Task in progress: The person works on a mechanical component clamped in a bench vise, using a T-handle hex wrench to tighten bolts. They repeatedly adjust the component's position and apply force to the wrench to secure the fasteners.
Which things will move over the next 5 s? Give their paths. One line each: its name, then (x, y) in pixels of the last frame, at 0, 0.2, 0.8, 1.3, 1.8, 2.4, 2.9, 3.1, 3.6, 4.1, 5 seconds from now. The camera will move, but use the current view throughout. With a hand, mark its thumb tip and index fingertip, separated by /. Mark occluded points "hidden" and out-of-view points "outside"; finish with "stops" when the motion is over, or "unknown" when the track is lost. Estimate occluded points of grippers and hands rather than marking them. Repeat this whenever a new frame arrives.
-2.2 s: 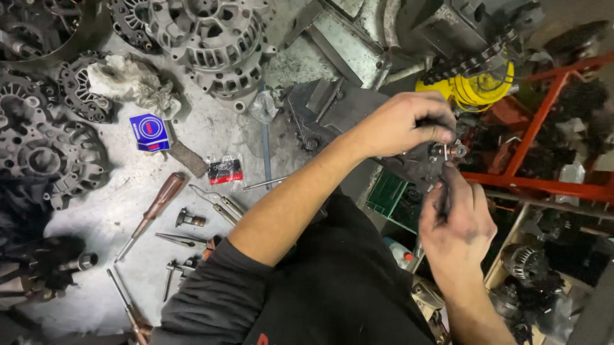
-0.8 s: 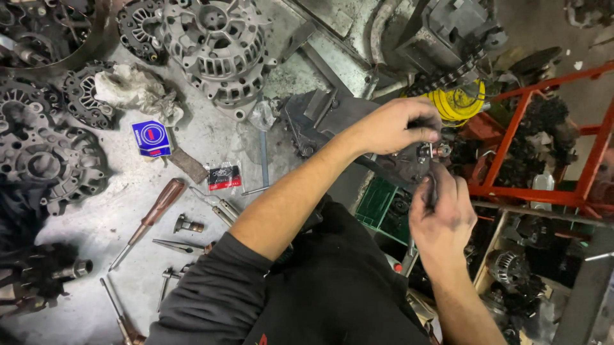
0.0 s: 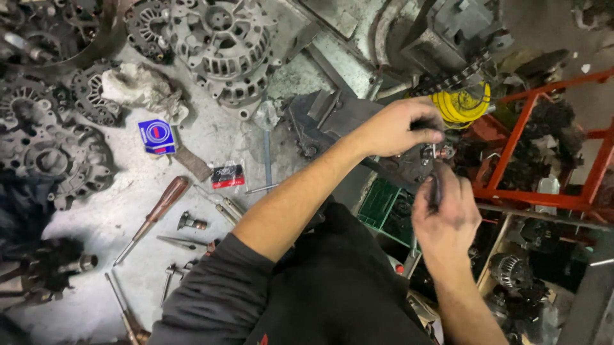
small black-handled screwdriver: (435, 184) (442, 195) (460, 198) (434, 184) (424, 182) (425, 180) (422, 181) (419, 184) stops
left hand: (439, 141)/(438, 128) (439, 149)/(446, 134) (426, 142)/(439, 134) (435, 151)/(454, 123) (442, 149)/(461, 144) (441, 145)/(458, 138) (439, 144)/(457, 137) (436, 146)/(453, 140) (432, 150)/(447, 143) stops
right hand: (430, 180)/(441, 161) (438, 193)/(448, 176) (457, 217)/(474, 196) (428, 181)/(442, 158) (423, 175)/(434, 153) (421, 174)/(432, 156) (419, 176)/(428, 158) stops

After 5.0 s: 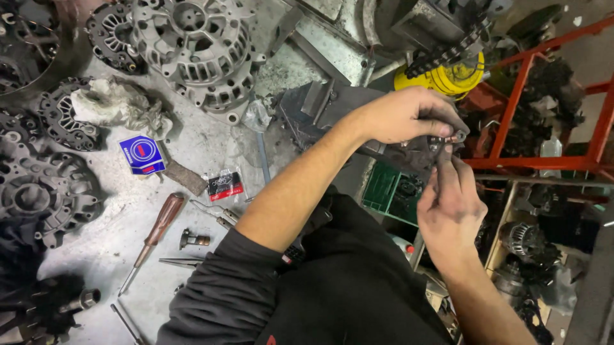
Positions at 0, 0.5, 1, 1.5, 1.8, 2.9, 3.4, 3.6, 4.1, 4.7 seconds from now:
small black-handled screwdriver: (437, 180) (439, 182) (439, 181) (438, 177) (435, 180) (434, 177) (450, 188) (465, 201) (458, 216) (478, 156)
left hand: (448, 137)/(465, 130) (444, 136)/(461, 129) (449, 135)/(464, 127) (442, 132)/(458, 123) (434, 135)/(447, 127) (439, 132)/(453, 124) (436, 133)/(446, 125) (425, 139)/(438, 123) (426, 130)/(443, 112) (455, 187)/(454, 172)
right hand: (435, 171)/(444, 147) (436, 170)/(440, 148) (435, 170)/(443, 148) (435, 166)/(439, 146) (431, 171)/(436, 147) (431, 169)/(441, 145) (445, 184)/(452, 163) (456, 201)/(463, 180) (449, 216)/(451, 195) (478, 158)/(476, 141)

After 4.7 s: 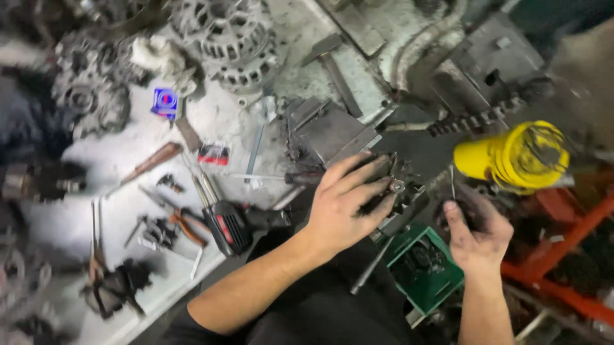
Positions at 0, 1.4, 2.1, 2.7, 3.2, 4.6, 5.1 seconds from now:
small black-handled screwdriver: (454, 203) (427, 122) (359, 218) (326, 216) (328, 215) (297, 209) (245, 115)
left hand: (390, 200)/(388, 181) (384, 164)/(382, 145) (354, 229)/(339, 214) (319, 225)/(313, 209) (321, 221)/(319, 207) (280, 220)/(273, 207) (250, 129)/(235, 132)
right hand: (452, 205)/(458, 189) (434, 137)/(426, 131) (371, 205)/(358, 178) (413, 87)/(425, 85) (490, 97)/(485, 115) unknown

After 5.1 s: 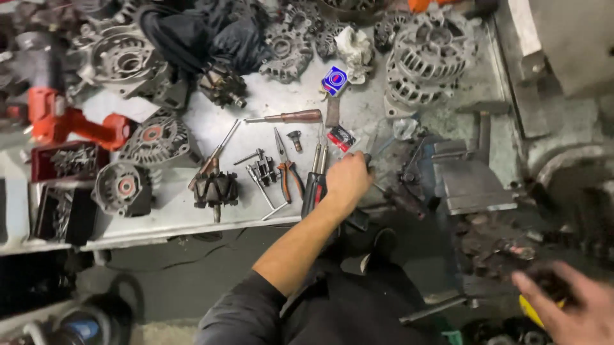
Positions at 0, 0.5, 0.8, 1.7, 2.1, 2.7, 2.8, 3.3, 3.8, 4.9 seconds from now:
small black-handled screwdriver: (366, 158) (332, 153) stops
steel bearing puller with T-handle: (261, 169) (246, 145) (243, 148) (266, 190) (516, 254) (487, 246) (488, 248) (479, 235) (482, 250) (493, 235)
left hand: (368, 169)/(355, 162) (252, 153)/(237, 158) (256, 155)/(235, 162) (290, 214)/(278, 219) (557, 341)/(540, 330) (527, 324)/(518, 291) (525, 325)/(518, 293) (500, 310)/(496, 268) (491, 309)/(508, 280) (490, 298)/(496, 252)
right hand: (520, 289)/(518, 271) (562, 291)/(574, 283) (506, 318)/(517, 308) outside/(534, 335) (547, 344)/(543, 291) (524, 319)/(528, 283) (524, 322)/(526, 289) (516, 299)/(523, 276) (518, 307)/(526, 279) (541, 296)/(559, 273)

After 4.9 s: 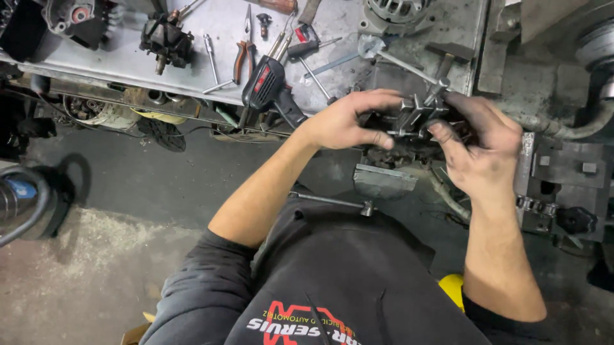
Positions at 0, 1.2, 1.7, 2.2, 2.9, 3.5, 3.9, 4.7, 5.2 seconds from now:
steel bearing puller with T-handle: (420, 111) (413, 120) (411, 125) (409, 124) (408, 124) (405, 120) (401, 112) (397, 115) (397, 96)
left hand: (390, 146)/(406, 101) (389, 148)/(422, 108) (385, 149)/(417, 114) (384, 154)/(417, 117) (383, 147)/(413, 115) (381, 145)/(410, 111) (380, 143)/(408, 104) (376, 143)/(400, 101) (372, 115)/(385, 92)
right hand: (427, 128)/(448, 104) (428, 131)/(434, 129) (422, 146)/(433, 133) (420, 144)/(429, 135) (429, 142)/(433, 129) (422, 147)/(429, 129) (413, 142)/(425, 125) (414, 133)/(420, 117) (413, 116)/(421, 104)

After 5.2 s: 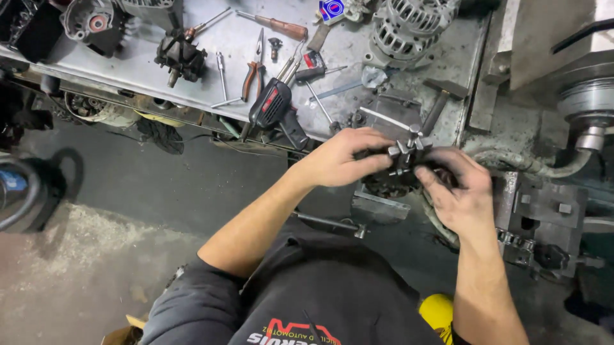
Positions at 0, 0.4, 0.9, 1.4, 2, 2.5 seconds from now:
steel bearing puller with T-handle: (407, 153) (405, 154) (403, 154) (414, 152) (407, 150) (426, 176)
left hand: (383, 168)/(396, 148) (397, 170)/(399, 138) (400, 178)/(403, 141) (402, 176)/(406, 141) (399, 174)/(406, 140) (407, 190)/(427, 162)
right hand: (419, 172)/(427, 162) (427, 172)/(431, 163) (415, 181)/(421, 172) (419, 179)/(425, 170) (422, 160)/(424, 158) (431, 194)/(444, 177)

